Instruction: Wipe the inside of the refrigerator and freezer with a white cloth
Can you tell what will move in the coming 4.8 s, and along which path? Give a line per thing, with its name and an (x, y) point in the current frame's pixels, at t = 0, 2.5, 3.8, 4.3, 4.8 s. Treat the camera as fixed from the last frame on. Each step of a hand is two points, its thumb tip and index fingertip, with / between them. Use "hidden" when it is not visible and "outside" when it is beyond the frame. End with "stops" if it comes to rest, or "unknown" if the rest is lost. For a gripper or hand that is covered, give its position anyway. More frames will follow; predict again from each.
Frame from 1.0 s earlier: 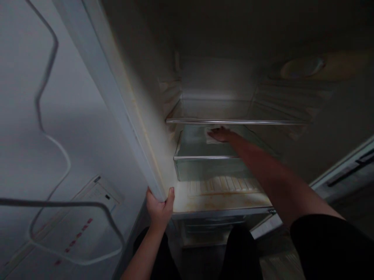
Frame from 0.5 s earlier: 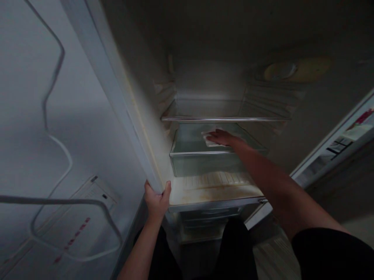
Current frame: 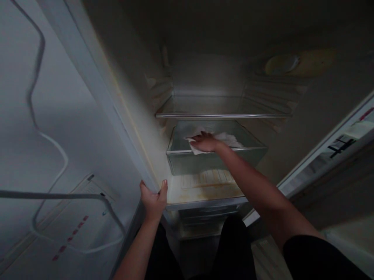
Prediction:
white cloth: (212, 142) hidden (168, 179) (177, 189) (216, 183)

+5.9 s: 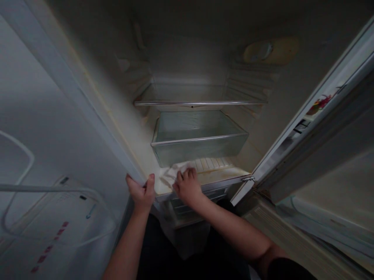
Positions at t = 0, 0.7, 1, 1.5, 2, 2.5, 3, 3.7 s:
white cloth: (173, 176) (217, 167) (222, 164) (222, 163) (222, 163) (222, 162) (223, 163) (213, 171)
left hand: (153, 175)/(136, 169) (154, 175)/(136, 170) (154, 175)/(138, 170) (154, 175)/(138, 171) (154, 175)/(137, 171) (154, 175)/(136, 171) (154, 175)/(136, 171) (164, 193)/(143, 184)
right hand: (174, 186)/(179, 172) (210, 176)/(218, 166) (216, 170)/(226, 163) (216, 170)/(226, 164) (216, 171)/(226, 163) (216, 171)/(226, 164) (217, 170)/(225, 164) (212, 179)/(213, 172)

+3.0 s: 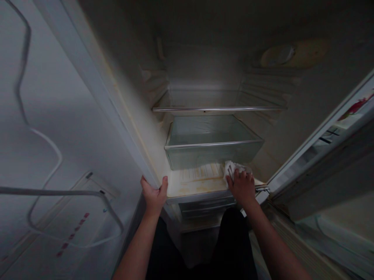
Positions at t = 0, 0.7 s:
white cloth: (234, 170) (224, 178)
left hand: (166, 177)/(150, 172) (174, 196)/(155, 185)
right hand: (228, 177)/(237, 170) (223, 186)/(223, 178)

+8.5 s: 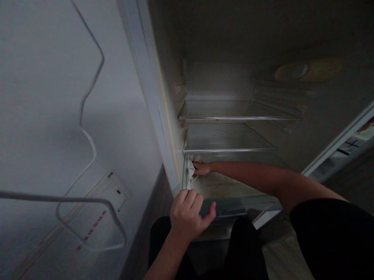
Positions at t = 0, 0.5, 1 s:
white cloth: (191, 173) (200, 197) (245, 190)
right hand: (194, 175)/(187, 168) (214, 212)/(209, 215) (257, 202)/(260, 201)

